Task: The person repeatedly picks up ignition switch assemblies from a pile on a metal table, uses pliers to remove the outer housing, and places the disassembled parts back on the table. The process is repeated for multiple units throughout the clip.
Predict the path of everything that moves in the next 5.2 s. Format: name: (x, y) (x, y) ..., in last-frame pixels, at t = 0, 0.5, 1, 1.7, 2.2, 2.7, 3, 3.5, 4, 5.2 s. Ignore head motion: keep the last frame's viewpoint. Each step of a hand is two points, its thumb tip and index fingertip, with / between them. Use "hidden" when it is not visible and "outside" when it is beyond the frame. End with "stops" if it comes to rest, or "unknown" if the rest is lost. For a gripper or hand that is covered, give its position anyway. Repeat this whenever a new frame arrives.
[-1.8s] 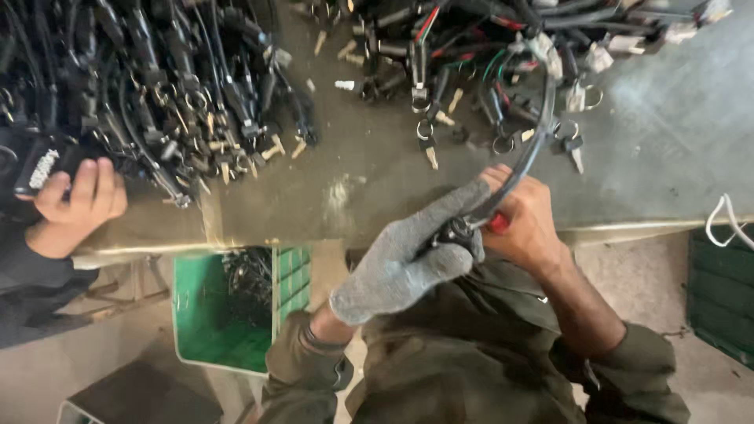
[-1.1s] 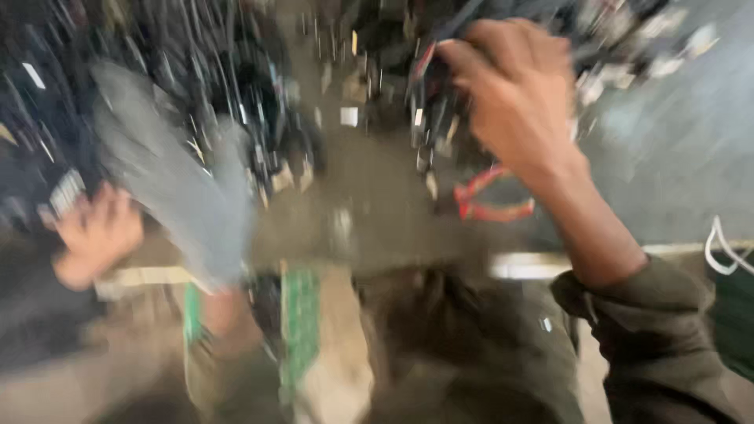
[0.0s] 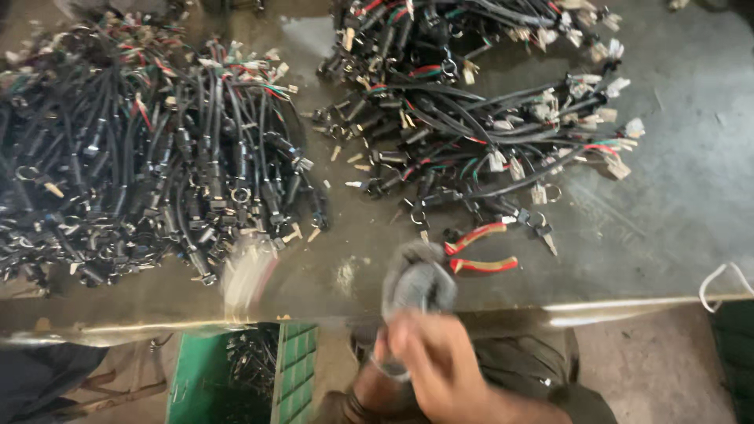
red and yellow pliers: (462, 256) (462, 256) (462, 256) (462, 256) (462, 256) (462, 256) (462, 256) (462, 256) (462, 256) (467, 296)
black ignition switch with cable: (395, 320) (435, 273) (547, 332) (425, 281) (418, 301) (423, 283) (443, 259) (438, 347) (444, 250) (471, 294)
left hand: (451, 286)/(463, 274) (399, 247)/(421, 231) (536, 356)/(541, 333) (443, 287)/(438, 263) (460, 307)/(440, 276) (462, 306)/(448, 279) (460, 304)/(451, 273) (466, 369)/(476, 340) (449, 301)/(452, 260) (439, 330)/(434, 274)
right hand: (423, 322)/(429, 304) (441, 285)/(442, 276) (622, 305)/(613, 299) (468, 305)/(457, 283) (480, 298)/(468, 266) (470, 307)/(467, 277) (486, 306)/(476, 302) (483, 361)/(442, 324) (473, 303)/(483, 270) (446, 296)/(474, 285)

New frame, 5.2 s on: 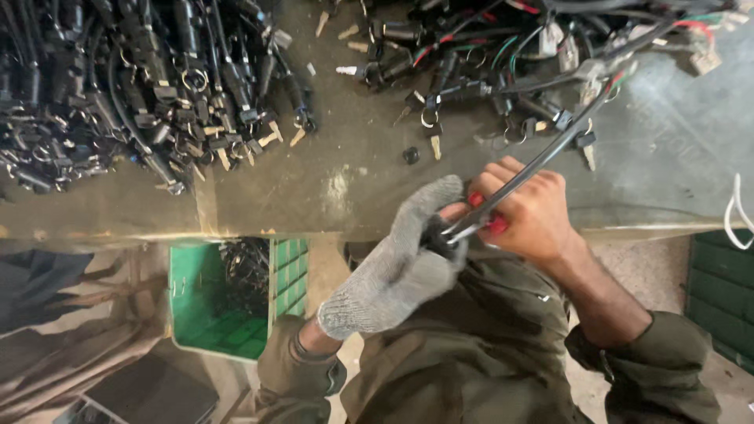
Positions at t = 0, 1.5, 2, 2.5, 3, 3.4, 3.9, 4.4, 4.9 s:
red and yellow pliers: (485, 216) (483, 245) (472, 220) (484, 195) (484, 195) (484, 184) (484, 203) (466, 163) (470, 153)
black ignition switch with cable: (483, 210) (462, 246) (472, 187) hidden hidden hidden hidden hidden hidden
black ignition switch with cable: (512, 88) (512, 88) (512, 88) (470, 87) (469, 149) (425, 162) (470, 171) (309, 138) hidden
left hand: (445, 252)/(442, 185) (462, 289)/(462, 215) (444, 237)/(429, 162) (110, 60)/outside (474, 180)/(457, 112) (435, 213)/(416, 165) (462, 236)/(438, 170) (342, 144)/(290, 81) (421, 180)/(404, 113)
right hand: (450, 209)/(484, 199) (453, 229)/(468, 215) (460, 220)/(479, 204) (474, 109)/(484, 66) (493, 143)/(491, 123) (473, 202)/(495, 162) (480, 213)/(489, 185) (443, 180)/(470, 136) outside

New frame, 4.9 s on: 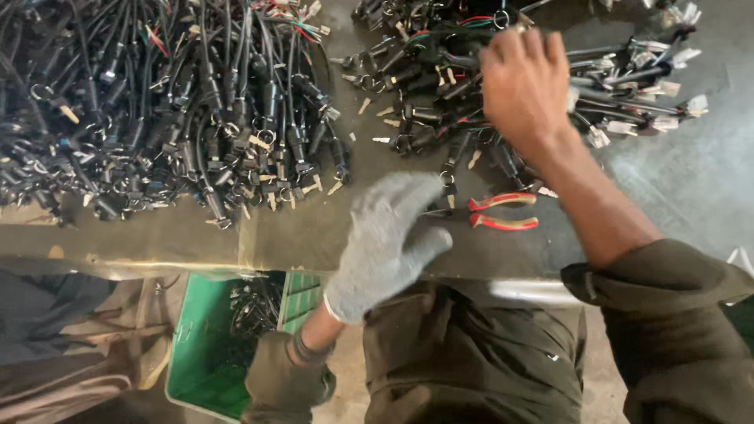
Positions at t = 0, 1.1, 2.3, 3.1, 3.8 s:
black ignition switch with cable: hidden (520, 246) (542, 260) (567, 274) (445, 258)
left hand: (440, 231)/(430, 178) (507, 298)/(507, 259) (441, 241)/(449, 222) (509, 309)/(503, 284) (456, 266)/(447, 243)
right hand: (496, 66)/(497, 60) (496, 266)/(478, 242) (459, 259)/(463, 242) (643, 261)/(636, 228) (478, 258)/(473, 230)

